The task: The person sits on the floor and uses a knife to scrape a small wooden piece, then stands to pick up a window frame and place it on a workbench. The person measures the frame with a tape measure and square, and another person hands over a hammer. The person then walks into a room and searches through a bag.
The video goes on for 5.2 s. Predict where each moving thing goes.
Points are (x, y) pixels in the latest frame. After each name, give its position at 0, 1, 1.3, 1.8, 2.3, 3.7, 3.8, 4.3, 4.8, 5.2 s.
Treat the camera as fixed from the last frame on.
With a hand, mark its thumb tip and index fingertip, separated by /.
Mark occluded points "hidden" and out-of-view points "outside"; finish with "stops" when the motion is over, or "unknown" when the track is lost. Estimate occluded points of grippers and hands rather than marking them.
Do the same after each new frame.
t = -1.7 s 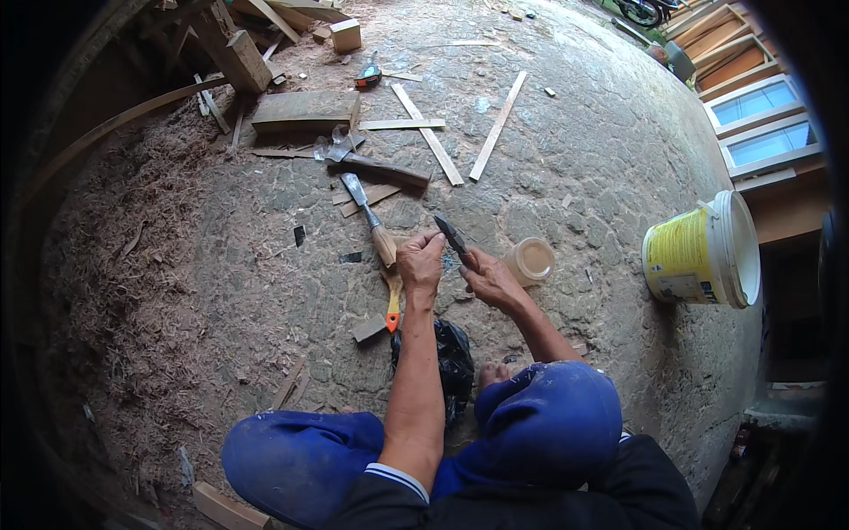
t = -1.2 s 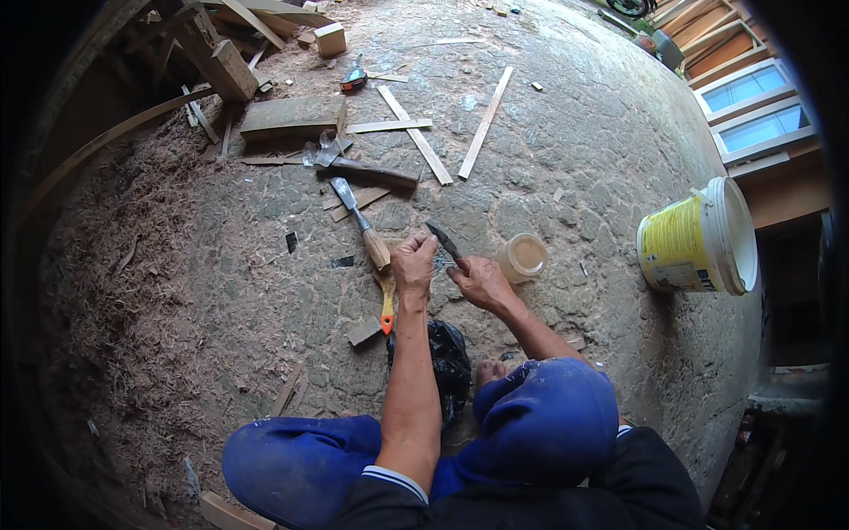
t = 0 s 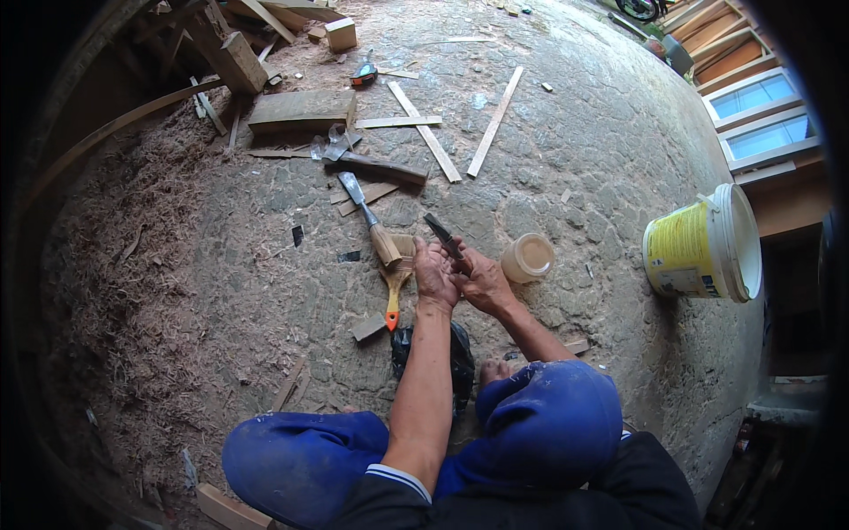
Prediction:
dark metal pliers: (446, 240) (454, 237) (454, 237) (455, 235) (465, 255) (485, 215) (478, 219) (451, 242) stops
left hand: (414, 238)/(449, 234) (437, 222)/(443, 227) (438, 225)/(442, 231) (440, 226)/(444, 228) (451, 243)/(451, 245) (465, 244)/(467, 246) (457, 239)/(457, 240) (434, 230)/(436, 228) (438, 231)/(441, 228) (442, 232)/(445, 230)
right hand: (453, 276)/(458, 264) (460, 267)/(455, 263) (459, 265)/(457, 255) (460, 263)/(464, 258) (459, 278)/(470, 283) (474, 249)/(474, 248) (471, 248)/(469, 244) (457, 270)/(455, 269) (458, 266)/(456, 252) (456, 267)/(464, 268)

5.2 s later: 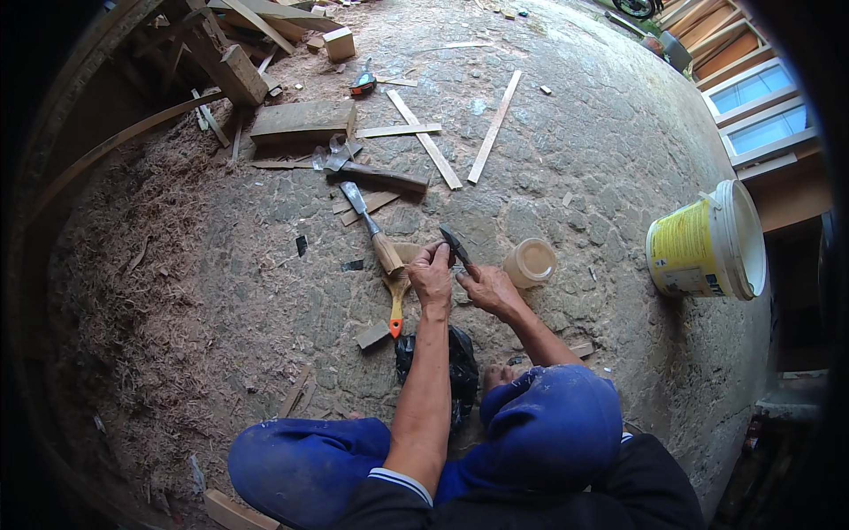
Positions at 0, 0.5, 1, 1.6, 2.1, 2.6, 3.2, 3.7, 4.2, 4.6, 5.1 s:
dark metal pliers: (459, 252) (467, 258) (484, 287) (489, 282) (490, 273) (501, 287) (496, 294) (472, 266) (466, 263) stops
black plastic bag: (459, 370) (459, 370) (459, 370) (459, 352) (452, 320) (455, 345) (454, 352) (444, 343) stops
left hand: (444, 244)/(446, 242) (443, 242)/(447, 246) (449, 280)/(438, 285) (422, 382)/(415, 380) (453, 346)/(450, 343) (442, 343)/(437, 343) (477, 313)/(471, 308) (453, 260)/(453, 258) (455, 256)/(454, 257) stops
right hand: (458, 278)/(467, 279) (462, 282)/(470, 286) (473, 328)/(489, 321) (484, 322)/(491, 314) (482, 316)/(486, 306) (491, 328)/(496, 322) (491, 326)/(494, 322) (475, 295)/(472, 287) (472, 291)/(470, 274) (472, 289)/(470, 271) (471, 289)/(475, 282)

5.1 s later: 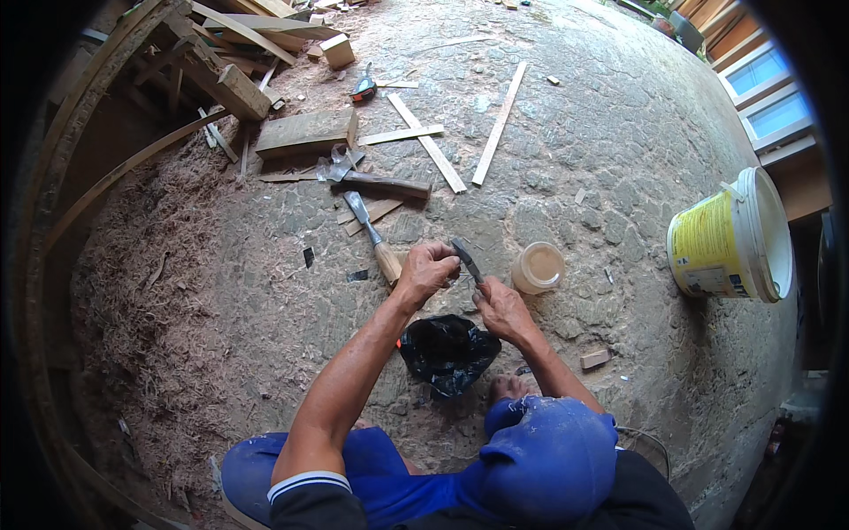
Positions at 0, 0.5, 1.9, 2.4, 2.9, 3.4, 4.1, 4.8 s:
dark metal pliers: (471, 265) (473, 265) (493, 267) (487, 273) (485, 274) (505, 246) (502, 241) (502, 234)
left hand: (458, 261)/(461, 261) (455, 255)/(460, 261) (455, 343)/(455, 340) (441, 349)/(440, 342) (434, 344)/(432, 342) (475, 272)/(478, 272) (467, 267)/(476, 268) (443, 254)/(466, 253)
right hand: (476, 297)/(481, 289) (477, 292)/(482, 286) (481, 295)/(490, 300) (478, 301)/(484, 304) (475, 303)/(481, 304) (483, 283)/(488, 276) (486, 277)/(490, 271) (487, 271)/(491, 262)

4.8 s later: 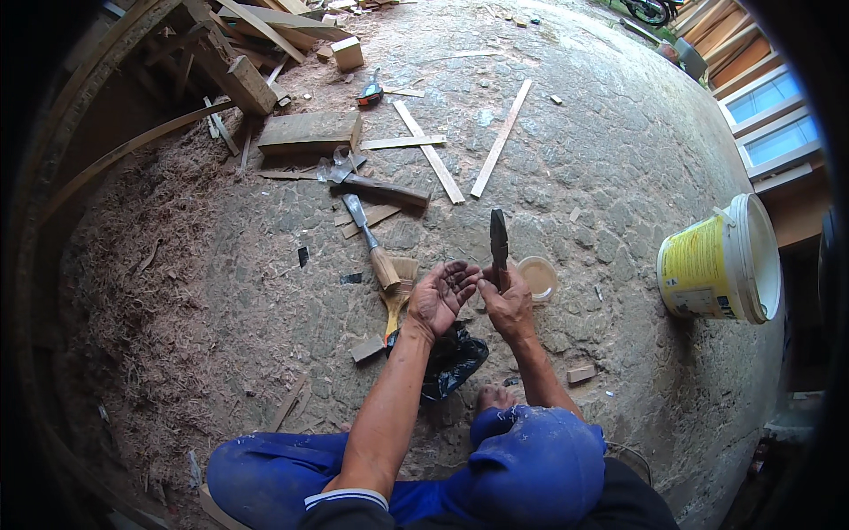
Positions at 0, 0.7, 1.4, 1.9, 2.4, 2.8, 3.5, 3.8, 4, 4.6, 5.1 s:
dark metal pliers: (499, 246) (461, 254) (466, 262) (458, 271) (461, 270) (463, 273) (465, 265) (461, 248) (451, 248) (467, 233) (457, 272)
small metal nails: (458, 284) (462, 281) (443, 262) (443, 262) (450, 263) (450, 262) (437, 270) (442, 270) (446, 270) (458, 269) (443, 262)
left hand: (439, 262)/(462, 263) (462, 270)/(466, 261) (443, 258)/(442, 260) (443, 263)/(445, 268) (447, 263)/(449, 267) (448, 264)/(451, 265) (431, 265)/(440, 274) (439, 260)/(455, 268) (449, 261)/(460, 272) (454, 266)/(461, 276) (439, 258)/(442, 268)
right hand: (482, 282)/(486, 273) (469, 284)/(473, 271) (465, 291)/(462, 285) (462, 300)/(462, 284) (461, 301)/(470, 293) (456, 298)/(469, 302) (457, 295)/(470, 300) (453, 280)/(462, 271) (453, 280)/(459, 269) (461, 270)/(468, 262) (458, 298)/(457, 296)

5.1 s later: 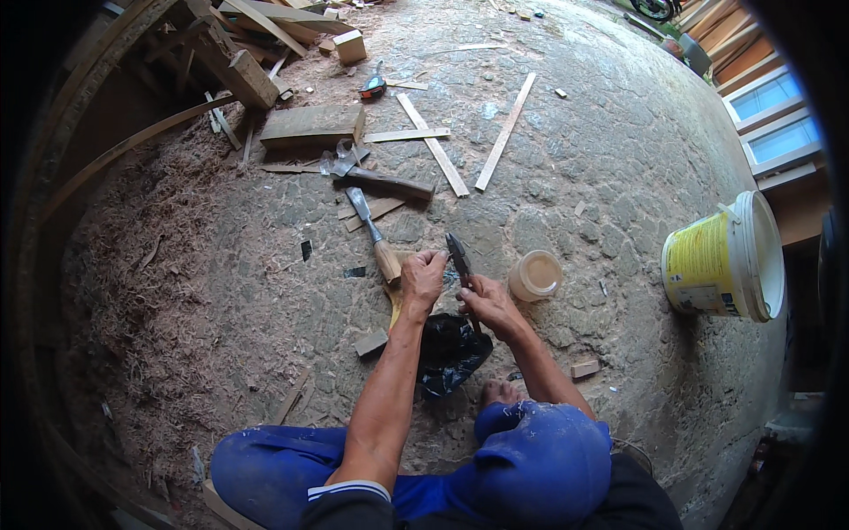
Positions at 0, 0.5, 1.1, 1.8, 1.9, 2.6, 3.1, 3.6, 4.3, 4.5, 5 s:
dark metal pliers: (462, 265) (459, 265) (465, 271) (470, 275) (474, 270) (458, 238) (480, 240) (485, 251) (484, 244) (472, 244) (476, 242)
small metal nails: (447, 256) (445, 252) (455, 263) hidden hidden hidden (457, 265) (453, 283) (434, 276) (438, 276) (454, 273)
left hand: (443, 251)/(447, 262) (443, 250)/(443, 264) (451, 260)/(452, 268) (448, 255)/(444, 260) (440, 256)/(440, 265) (446, 245)/(463, 271) (451, 257)/(453, 255) (446, 285)/(453, 280) (403, 239)/(445, 238) (408, 242)/(452, 240) (450, 241)/(465, 239)
right hand: (462, 291)/(462, 290) (466, 293)/(467, 284) (462, 297)/(473, 301) (461, 296)/(472, 305) (464, 294)/(473, 302) (458, 271)/(465, 263) (467, 270)/(466, 268) (477, 278)/(474, 273) (467, 280)/(471, 266) (459, 281)/(465, 266) (470, 272)/(475, 261)

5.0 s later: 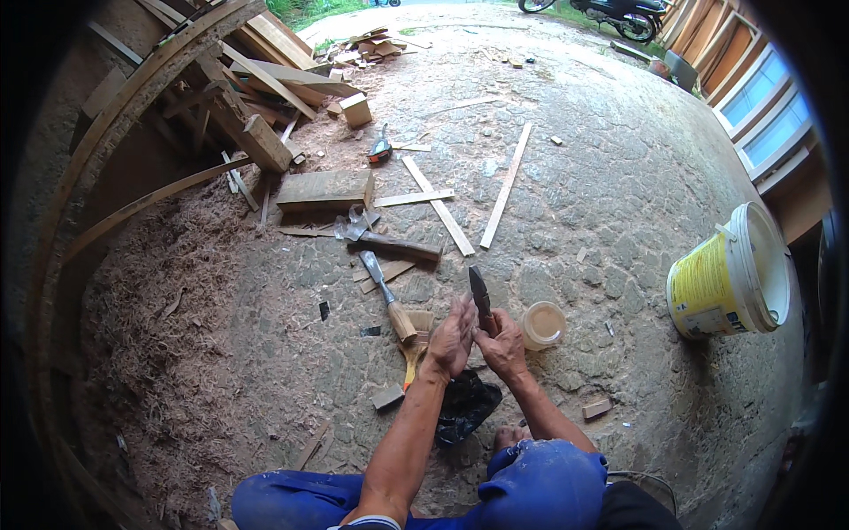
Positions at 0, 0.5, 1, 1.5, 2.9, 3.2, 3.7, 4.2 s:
dark metal pliers: (482, 298) (495, 288) (473, 310) (463, 314) (464, 314) (469, 311) (469, 314) (477, 312)
small metal nails: (463, 329) (477, 326) (453, 309) (446, 302) (449, 304) (453, 308) (456, 308) (463, 304)
left hand: (457, 300)/(472, 296) (475, 321)/(475, 325) (450, 306)/(452, 307) (443, 303)/(442, 303) (451, 306)/(448, 307) (458, 309)/(456, 301) (455, 309)/(457, 307) (463, 307)/(464, 304)
right hand: (477, 327)/(482, 316) (480, 320)/(487, 312) (474, 337)/(472, 322) (470, 343)/(468, 322) (475, 345)/(477, 321) (478, 340)/(480, 317) (478, 345)/(479, 319) (478, 341)/(483, 341)

